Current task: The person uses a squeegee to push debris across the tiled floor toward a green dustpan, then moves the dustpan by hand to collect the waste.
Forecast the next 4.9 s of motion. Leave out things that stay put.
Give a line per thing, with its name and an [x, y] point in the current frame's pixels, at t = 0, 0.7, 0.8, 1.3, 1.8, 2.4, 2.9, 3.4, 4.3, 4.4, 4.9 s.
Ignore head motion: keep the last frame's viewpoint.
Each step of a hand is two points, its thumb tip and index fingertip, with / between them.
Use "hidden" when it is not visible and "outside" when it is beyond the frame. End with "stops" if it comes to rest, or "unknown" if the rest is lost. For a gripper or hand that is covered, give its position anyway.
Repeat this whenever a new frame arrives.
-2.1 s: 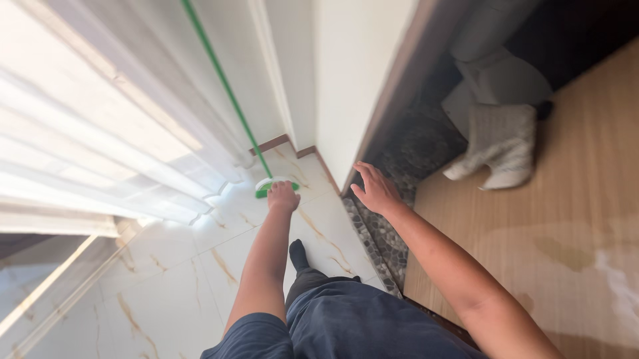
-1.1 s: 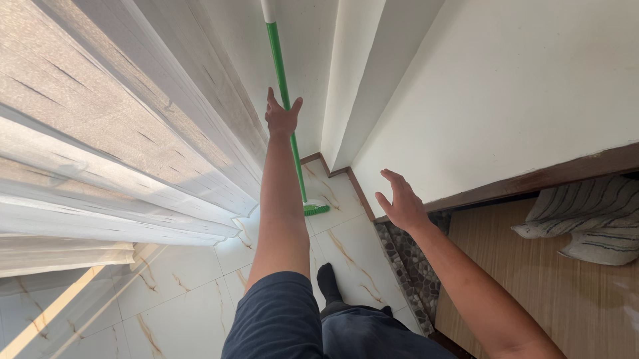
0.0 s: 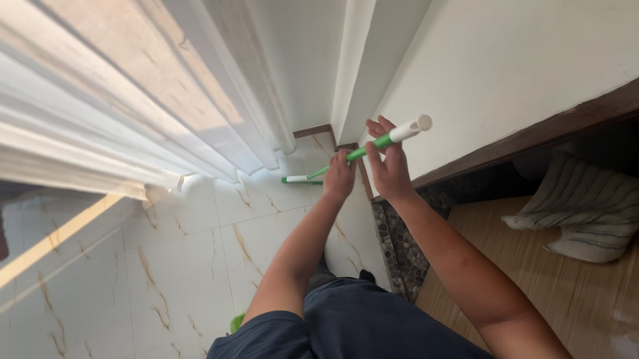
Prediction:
green and white long-handled broom: [354, 155] [378, 205] [383, 210] [374, 230] [372, 246] [354, 261] [349, 276] [351, 269] [366, 279] [360, 278] [356, 269]
left hand: [355, 162]/[348, 156] [381, 213]/[375, 208] [387, 223]/[380, 217] [375, 241]/[369, 233] [372, 257]/[367, 248] [351, 264]/[349, 257] [347, 278]/[345, 270] [351, 271]/[350, 263] [364, 281]/[364, 274] [360, 280]/[360, 274] [355, 267]/[354, 263]
right hand: [370, 146]/[380, 122] [417, 215]/[416, 218] [417, 220]/[417, 222] [391, 246]/[406, 258] [370, 277]/[380, 285] [363, 319]/[374, 332] [347, 328]/[359, 346] [346, 334]/[353, 349] [371, 328]/[383, 349] [373, 327]/[388, 347] [379, 355]/outside

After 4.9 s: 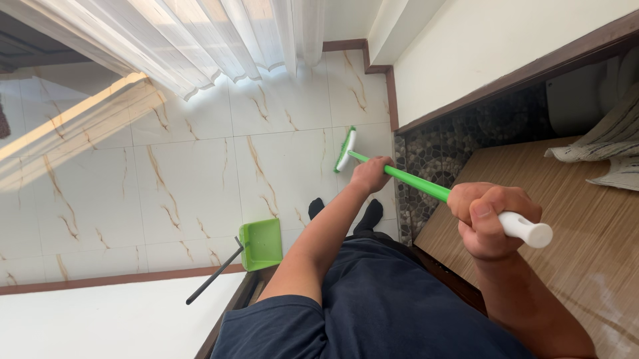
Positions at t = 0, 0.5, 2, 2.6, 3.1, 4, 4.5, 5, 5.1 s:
green and white long-handled broom: [393, 173] [379, 180] [355, 174] [367, 176] [387, 165] [408, 146] [400, 133] [368, 130] [373, 130]
left hand: [391, 171]/[390, 168] [374, 176]/[375, 174] [358, 169]/[359, 166] [369, 177]/[370, 172] [386, 168]/[387, 164] [402, 155]/[402, 151] [398, 148]/[399, 143] [368, 144]/[369, 142] [374, 143]/[376, 141]
right hand: [477, 201]/[492, 225] [445, 206]/[457, 226] [406, 200]/[419, 220] [411, 183]/[419, 206] [454, 182]/[466, 205] [482, 131]/[490, 157] [472, 126]/[485, 153] [424, 123]/[443, 147] [433, 121]/[448, 148]

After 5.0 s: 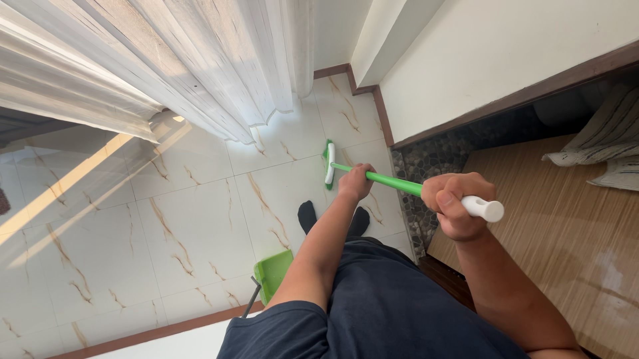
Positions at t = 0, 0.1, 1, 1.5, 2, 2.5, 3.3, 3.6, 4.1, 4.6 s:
green and white long-handled broom: [376, 177] [382, 178] [386, 171] [371, 169] [386, 167] [393, 167] [390, 170] [385, 160] [430, 157] [433, 154]
left hand: [373, 179]/[373, 177] [379, 178]/[380, 175] [384, 174]/[385, 170] [368, 172]/[368, 169] [382, 173]/[382, 169] [388, 174]/[389, 170] [385, 178]/[389, 175] [377, 168]/[381, 166] [414, 171]/[418, 168] [414, 163]/[414, 160]
right hand: [441, 193]/[462, 211] [451, 193]/[468, 215] [446, 187]/[459, 209] [457, 174]/[469, 202] [456, 160]/[461, 190] [470, 164]/[476, 198] [437, 167]/[439, 199] [440, 156]/[443, 182] [506, 142]/[502, 170] [539, 151]/[537, 180]

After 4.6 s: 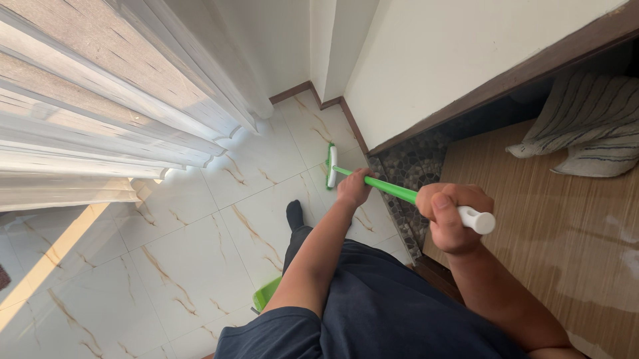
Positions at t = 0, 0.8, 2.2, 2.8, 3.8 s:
green and white long-handled broom: [374, 182] [355, 155] [332, 133] [311, 126] [307, 118]
left hand: [373, 181]/[373, 179] [364, 163]/[367, 159] [349, 147]/[353, 141] [329, 139]/[331, 136] [329, 134]/[332, 130]
right hand: [438, 195]/[447, 220] [372, 151]/[387, 177] [319, 129]/[341, 150] [318, 115]/[343, 138] [284, 104]/[313, 118]

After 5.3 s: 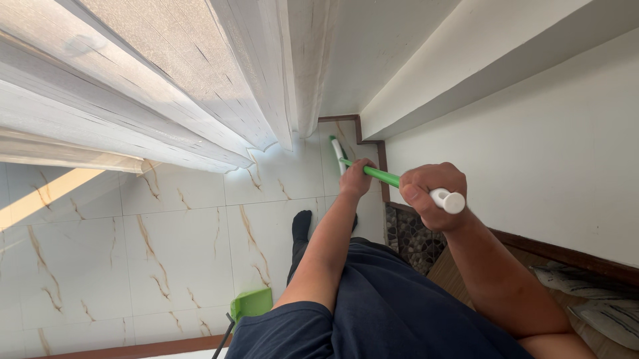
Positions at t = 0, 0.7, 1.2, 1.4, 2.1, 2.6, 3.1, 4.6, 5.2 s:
green and white long-handled broom: [373, 173] [361, 162] [369, 162] [351, 164] [341, 171] [349, 175] [346, 173] [329, 182] [313, 190]
left hand: [370, 171]/[374, 168] [357, 161]/[361, 158] [367, 161]/[372, 157] [349, 163]/[352, 160] [341, 168]/[344, 164] [353, 172]/[354, 168] [353, 170]/[353, 165] [341, 176]/[340, 171] [324, 181]/[324, 177]
right hand: [407, 184]/[423, 203] [393, 174]/[410, 190] [393, 179]/[417, 194] [387, 173]/[410, 188] [374, 183]/[396, 198] [382, 183]/[404, 202] [391, 183]/[413, 207] [365, 190]/[391, 211] [367, 198]/[382, 219]

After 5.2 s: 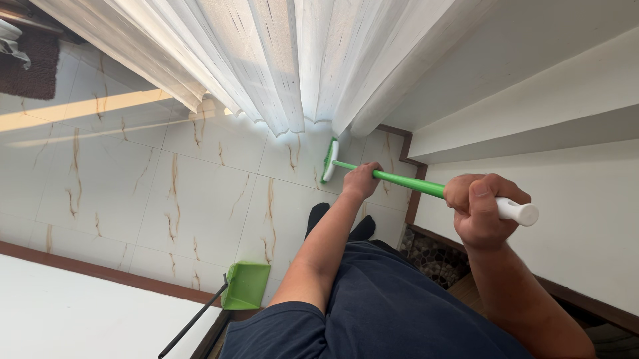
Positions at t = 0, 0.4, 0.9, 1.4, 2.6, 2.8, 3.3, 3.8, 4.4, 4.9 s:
green and white long-handled broom: [383, 176] [366, 174] [368, 175] [357, 169] [334, 165] [344, 170] [324, 165] [336, 167] [331, 166] [319, 161]
left hand: [379, 177]/[379, 173] [362, 173]/[365, 170] [367, 177]/[368, 174] [359, 173]/[358, 164] [336, 166]/[339, 163] [348, 173]/[349, 171] [329, 164]/[332, 163] [342, 169]/[344, 167] [338, 169]/[340, 166] [326, 162]/[328, 160]
right hand: [478, 185]/[481, 211] [449, 187]/[446, 210] [439, 181]/[438, 198] [432, 177]/[435, 199] [390, 185]/[394, 202] [409, 175]/[411, 195] [376, 181]/[380, 199] [380, 176]/[384, 194] [378, 173]/[383, 192] [371, 174]/[376, 193]

